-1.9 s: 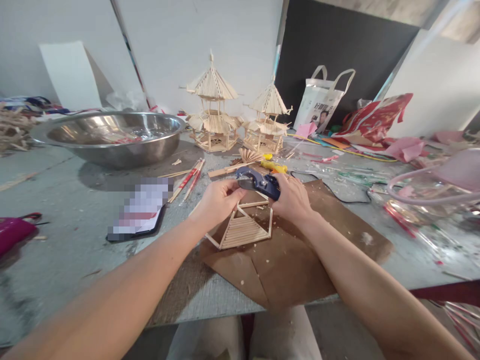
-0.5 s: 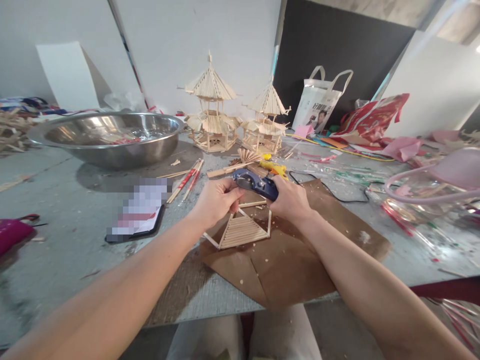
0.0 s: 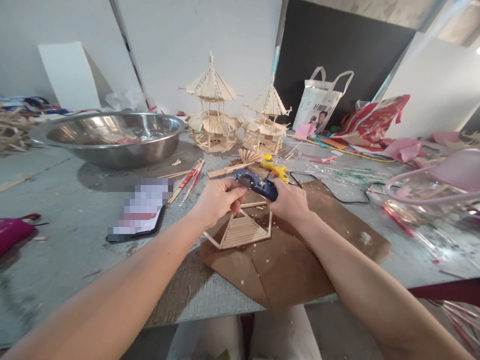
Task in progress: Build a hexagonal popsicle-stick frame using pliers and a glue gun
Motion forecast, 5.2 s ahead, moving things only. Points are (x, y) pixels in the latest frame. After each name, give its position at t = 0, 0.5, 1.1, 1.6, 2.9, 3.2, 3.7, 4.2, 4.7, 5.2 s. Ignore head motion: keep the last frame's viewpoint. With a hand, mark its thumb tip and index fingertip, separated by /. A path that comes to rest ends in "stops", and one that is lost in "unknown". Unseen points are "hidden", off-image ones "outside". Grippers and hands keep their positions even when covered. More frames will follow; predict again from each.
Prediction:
blue cutting pliers: (257, 184) (270, 177) (259, 185) stops
right hand: (270, 198)/(270, 187) (275, 190)/(278, 173) (270, 198)/(267, 179) (270, 197)/(268, 179) (271, 198)/(272, 189) (271, 195)/(272, 184) (271, 197)/(270, 177) (270, 197)/(269, 181) (271, 198)/(270, 183) (269, 198)/(270, 187)

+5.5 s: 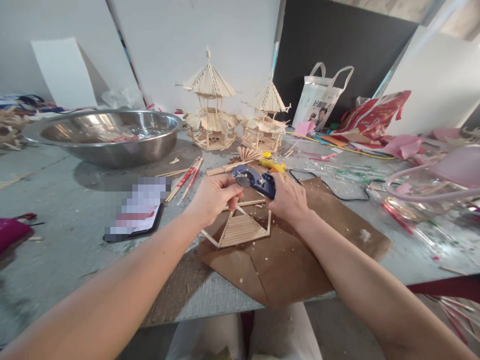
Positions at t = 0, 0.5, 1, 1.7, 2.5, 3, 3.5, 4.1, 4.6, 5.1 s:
blue cutting pliers: (257, 180) (256, 182) (259, 179) (281, 173) (310, 173) (307, 187) (310, 182) stops
short wooden stick piece: hidden hidden (244, 184) (245, 192) (243, 210) (243, 213) (243, 212) (242, 212) (240, 213) hidden
left hand: (246, 187)/(240, 195) (245, 188)/(240, 194) (246, 187)/(242, 191) (245, 196)/(242, 198) (242, 210)/(239, 211) (241, 217)/(241, 217) (239, 218)/(242, 219) (239, 218)/(242, 223) (240, 217)/(232, 223) (240, 218)/(234, 223)
right hand: (269, 195)/(270, 179) (270, 195)/(271, 184) (270, 194)/(272, 182) (282, 186)/(292, 176) (303, 182)/(322, 179) (301, 174)/(312, 166) (254, 213)/(247, 215) (257, 213)/(247, 216) (262, 207)/(251, 208) (262, 207)/(251, 208)

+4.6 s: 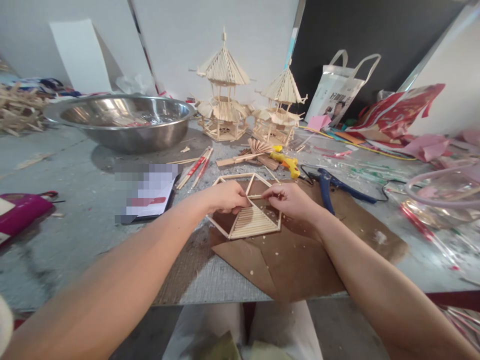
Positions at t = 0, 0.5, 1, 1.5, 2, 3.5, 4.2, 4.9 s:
yellow glue gun: (288, 162) (288, 162) (288, 162) (287, 161) hidden (289, 176) (287, 178) (286, 180)
short wooden stick piece: (250, 204) hidden hidden hidden hidden (241, 173) stops
left hand: (249, 208)/(241, 213) (249, 209)/(243, 214) (250, 209)/(245, 214) (253, 205)/(246, 208) (255, 200)/(246, 206) (244, 171)/(237, 176) stops
right hand: (271, 200)/(260, 200) (272, 200)/(260, 200) (275, 192)/(264, 192) (295, 165)/(293, 166) unknown

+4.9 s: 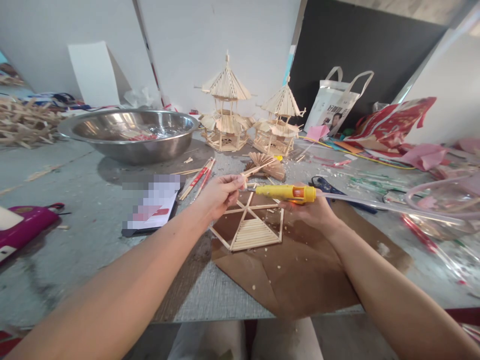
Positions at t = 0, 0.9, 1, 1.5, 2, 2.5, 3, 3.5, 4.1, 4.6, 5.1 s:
yellow glue gun: (289, 193) (297, 184) (297, 184) (297, 183) (298, 185) (302, 180) stops
short wooden stick piece: (245, 184) (253, 189) (253, 189) (254, 189) (254, 191) (253, 204) (252, 215) stops
left hand: (249, 181)/(242, 187) (259, 196)/(251, 197) (258, 196)/(251, 198) (260, 198)/(252, 200) (259, 201)/(253, 202) (253, 210)/(251, 210) (252, 216)/(251, 215) (254, 218)/(249, 217) (253, 217)/(250, 219) stops
right hand: (280, 207)/(286, 196) (290, 194)/(293, 197) (290, 195)/(293, 197) (289, 193)/(294, 197) (291, 196)/(294, 199) (294, 190)/(299, 195) stops

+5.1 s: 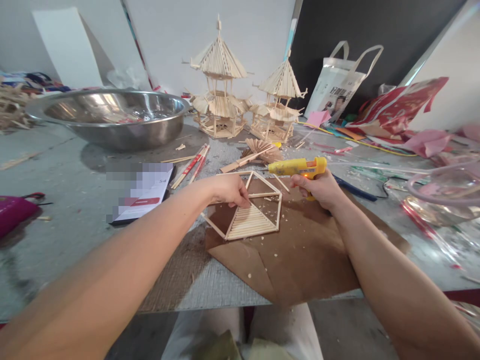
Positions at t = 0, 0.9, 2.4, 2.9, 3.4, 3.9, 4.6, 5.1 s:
yellow glue gun: (301, 166) (290, 178) (283, 189) (304, 160) (299, 161) (281, 155) (286, 161) (286, 161)
left hand: (248, 209)/(245, 210) (243, 196)/(239, 199) (244, 197)/(238, 198) (241, 183)/(235, 189) (230, 174)/(226, 179) (227, 176)/(227, 179) (223, 174)/(224, 177) (219, 168)/(223, 166)
right hand: (291, 177)/(295, 180) (283, 191)/(283, 188) (284, 203)/(282, 195) (295, 174)/(299, 175) (295, 160)/(294, 167) (281, 155)/(280, 156) (245, 158)/(242, 159) (258, 136)/(257, 137)

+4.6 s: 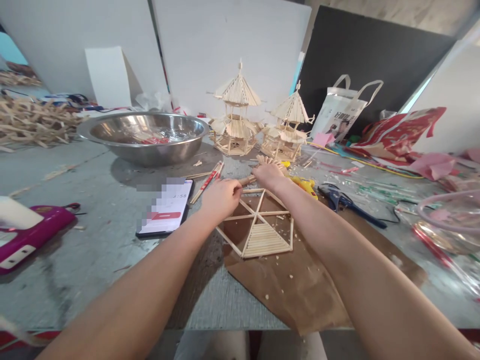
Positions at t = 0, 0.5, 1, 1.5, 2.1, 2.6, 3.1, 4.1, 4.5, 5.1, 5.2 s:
blue cutting pliers: (335, 197) (335, 197) (335, 197) (335, 197) (335, 197) (335, 197) (335, 197) (335, 197) (335, 196) (332, 201) (334, 208)
long wooden stick: hidden (268, 169) (294, 192) (298, 195) (297, 197) (297, 198) (290, 194) (271, 187) (267, 175) (262, 191) (262, 191)
left hand: (240, 190)/(240, 193) (238, 185)/(241, 183) (258, 195)/(254, 199) (265, 213)/(252, 217) (265, 216)/(260, 221) (251, 177)/(252, 187) unknown
right hand: (258, 175)/(255, 175) (276, 159)/(275, 160) (310, 182)/(312, 184) (313, 182)/(316, 184) (312, 182)/(315, 185) (313, 183)/(315, 185) (302, 186)/(304, 189) (309, 185)/(309, 187) (335, 199)/(336, 206) (319, 199)/(316, 196) (312, 203)/(313, 197)

